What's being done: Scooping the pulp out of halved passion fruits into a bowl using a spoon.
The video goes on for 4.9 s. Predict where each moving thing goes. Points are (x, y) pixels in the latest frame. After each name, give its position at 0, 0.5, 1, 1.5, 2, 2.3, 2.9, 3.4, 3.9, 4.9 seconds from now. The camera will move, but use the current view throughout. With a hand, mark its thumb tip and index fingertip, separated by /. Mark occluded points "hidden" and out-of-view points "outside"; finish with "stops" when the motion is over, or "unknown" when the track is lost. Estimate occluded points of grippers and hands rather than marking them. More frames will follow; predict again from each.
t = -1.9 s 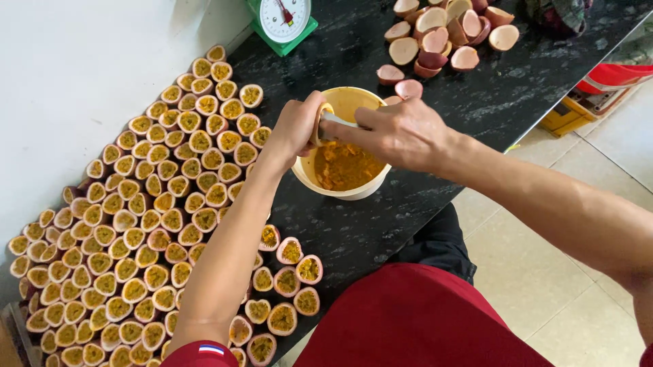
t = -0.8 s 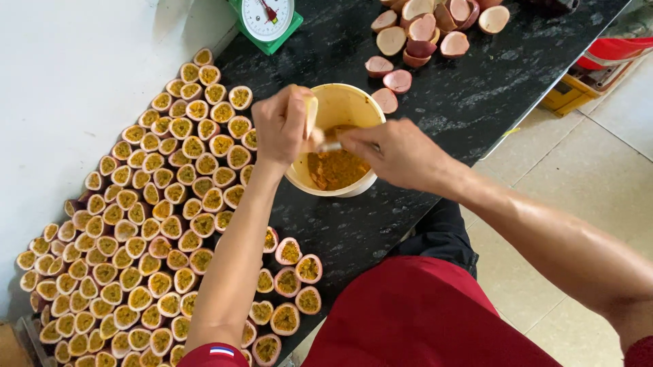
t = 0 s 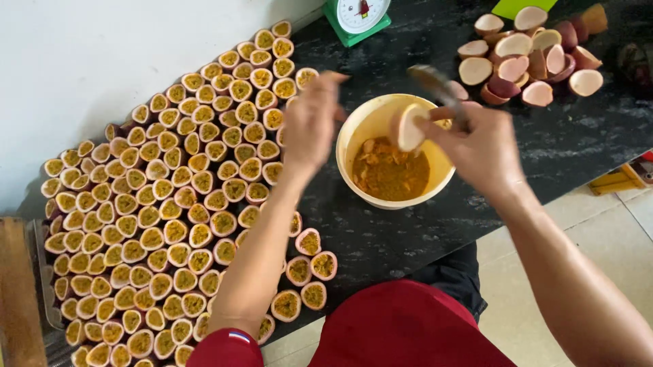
metal spoon: (441, 90) (497, 124) (492, 90) (390, 100) (370, 96) (370, 106) (386, 136) (391, 123) (407, 134) (407, 114)
passion fruit half: (410, 127) (471, 149) (469, 82) stops
passion fruit half: (316, 124) (314, 126) (302, 88) (334, 95) (354, 101) (361, 112) (372, 126) (376, 114) (368, 104) (404, 136)
left hand: (328, 86)/(341, 79) (323, 137)/(300, 116) (298, 85)/(298, 78) (309, 66)/(352, 87) (336, 74)/(365, 86) (349, 78)/(376, 94) (375, 100)/(367, 115) (378, 82)/(376, 114) (369, 72)/(381, 97) (306, 158)/(278, 148)
right hand: (422, 126)/(431, 120) (483, 150)/(495, 147) (478, 104)/(480, 108) (415, 117)/(411, 97) (390, 112)/(389, 86) (396, 117)/(388, 93) (419, 151)/(390, 132) (406, 132)/(398, 113) (430, 138)/(423, 125) (416, 131)/(433, 125)

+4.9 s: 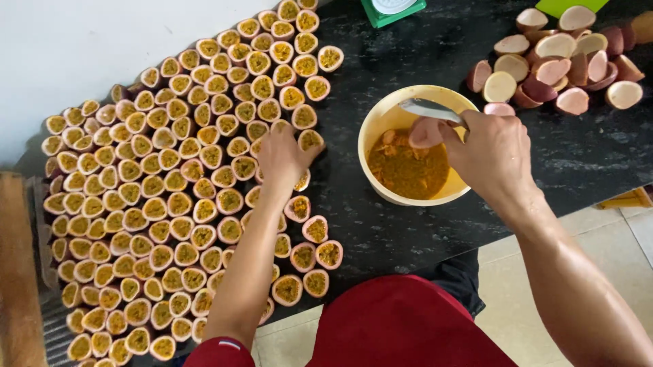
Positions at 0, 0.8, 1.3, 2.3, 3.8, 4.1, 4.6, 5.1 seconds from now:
metal spoon: (434, 110) (542, 81) (418, 88) (406, 109) (422, 128) (446, 125) (440, 99) (443, 96)
passion fruit half: (426, 133) (461, 75) stops
passion fruit half: (310, 142) (319, 90) (371, 83) (396, 110) (413, 110) (409, 111) (414, 105) (418, 132)
left hand: (319, 147)/(290, 133) (295, 84)/(332, 77) (347, 53)/(386, 75) (389, 73)/(409, 102) (407, 86)/(411, 101) (402, 88)/(410, 97) (398, 84)/(411, 81) (401, 103)/(421, 89)
right hand: (441, 128)/(459, 124) (532, 89)/(529, 114) (442, 111)/(440, 81) (431, 118)/(421, 97) (447, 137)/(436, 123) (452, 142)/(446, 128) (419, 130)/(412, 142) (424, 129)/(424, 124)

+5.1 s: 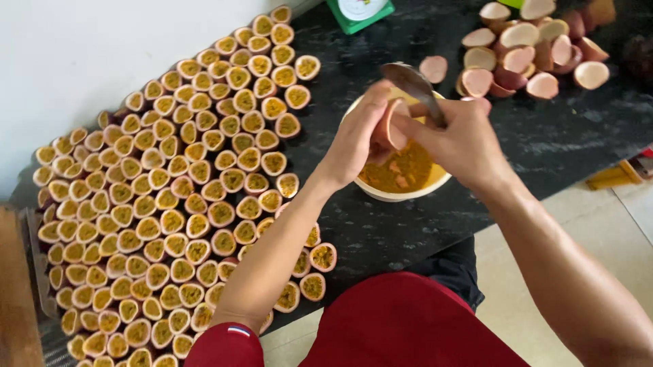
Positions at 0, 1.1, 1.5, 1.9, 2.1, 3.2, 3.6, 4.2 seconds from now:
metal spoon: (414, 87) (506, 83) (474, 74) (375, 85) (375, 86) (394, 127) (391, 123) (405, 115)
passion fruit half: (393, 124) (489, 79) (489, 83) (488, 89) stops
passion fruit half: (288, 125) (281, 86) (331, 88) (352, 94) (355, 96) (383, 115) (380, 116) (386, 113)
left hand: (372, 97)/(394, 82) (257, 80)/(292, 72) (302, 63)/(348, 78) (328, 66)/(358, 76) (333, 70)/(358, 75) (384, 94)/(380, 119) (381, 89)/(380, 119) (383, 92)/(393, 105)
right hand: (399, 121)/(399, 116) (496, 91)/(497, 92) (490, 85)/(476, 88) (394, 103)/(391, 77) (395, 106)/(392, 79) (424, 142)/(386, 120) (413, 134)/(396, 103) (424, 120)/(416, 110)

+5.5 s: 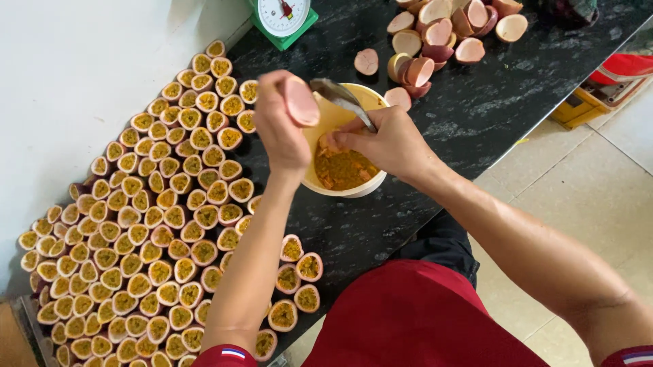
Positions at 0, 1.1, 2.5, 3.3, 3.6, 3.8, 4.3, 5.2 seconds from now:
metal spoon: (343, 100) (440, 75) (294, 97) (315, 121) (324, 125) (324, 122) (324, 118) (334, 136)
passion fruit half: (299, 102) (428, 109) hidden hidden hidden hidden hidden hidden
passion fruit half: (247, 121) (258, 117) (291, 107) (312, 115) (317, 120) stops
left hand: (276, 96)/(295, 82) (277, 121)/(238, 112) (270, 85)/(298, 87) (301, 91)/(309, 121) (307, 95)/(312, 124) (306, 90)/(313, 124) (313, 91)/(320, 121) (312, 102)/(316, 112)
right hand: (337, 138)/(339, 135) (431, 101)/(448, 100) (320, 110)/(312, 83) (326, 134)/(309, 125) (355, 134)/(318, 121) (362, 132)/(316, 118) (338, 122)/(331, 117) (346, 136)/(337, 129)

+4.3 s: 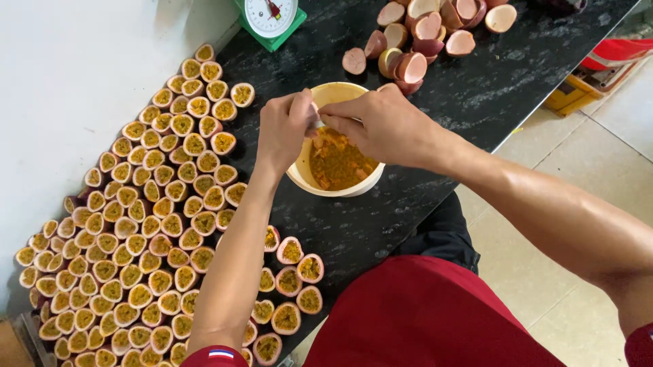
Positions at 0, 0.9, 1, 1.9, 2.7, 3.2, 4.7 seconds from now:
metal spoon: (317, 118) (329, 136) (328, 144) (325, 99) (437, 24) (369, 68) (312, 131)
cream plastic bowl: (335, 140) (335, 140) (335, 140) (335, 140) (335, 140) (309, 144) (312, 159)
passion fruit half: (311, 116) (311, 120) (309, 118) (303, 116) (416, 66) hidden hidden
passion fruit half: (310, 268) (310, 268) (310, 268) (310, 268) (310, 268) (310, 268) (244, 172)
left hand: (305, 91)/(314, 121) (304, 102)/(310, 112) (300, 100)/(307, 109) (281, 102)/(293, 93) (269, 124)/(274, 127) (274, 160)/(262, 155) (212, 167)/(254, 161)
right hand: (332, 122)/(324, 117) (341, 135)/(332, 129) (344, 142)/(335, 134) (323, 142)/(326, 135) (423, 55)/(439, 53) (365, 87)/(382, 93) (338, 135)/(321, 107)

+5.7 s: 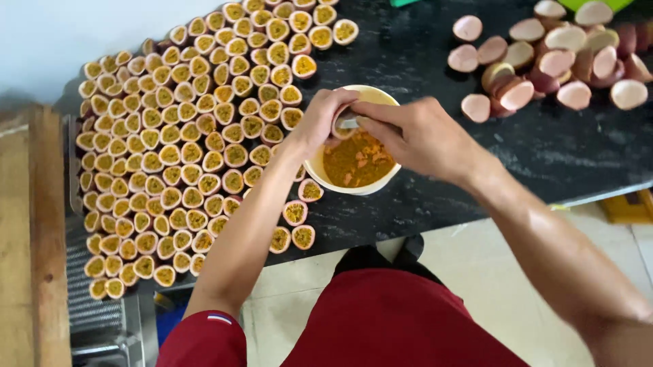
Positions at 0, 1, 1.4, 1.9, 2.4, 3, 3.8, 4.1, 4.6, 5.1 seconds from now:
metal spoon: (349, 121) (386, 132) (382, 136) (403, 94) (499, 100) (516, 109) (440, 100) (408, 96) (373, 89) (363, 95)
passion fruit half: (344, 121) (383, 111) (376, 107) (341, 114) (396, 104) (407, 76) stops
passion fruit half: (310, 190) (310, 190) (310, 190) (310, 190) (310, 190) (327, 192) (321, 93) (332, 77) (340, 81) (346, 91)
left hand: (350, 89)/(356, 118) (392, 96)/(380, 115) (379, 90)/(377, 114) (364, 98)/(384, 77) (329, 204)/(321, 177) (335, 213)/(339, 183) (323, 56)/(380, 84) (333, 43)/(375, 81) (354, 48)/(377, 74) (357, 64)/(377, 88)
right hand: (366, 121)/(355, 98) (399, 140)/(396, 135) (400, 146)/(398, 133) (387, 121)/(395, 118) (461, 120)/(468, 122) (506, 117)/(497, 134) (429, 122)/(428, 124) (406, 123)/(422, 99) (383, 113)/(391, 85) (382, 115)/(385, 86)

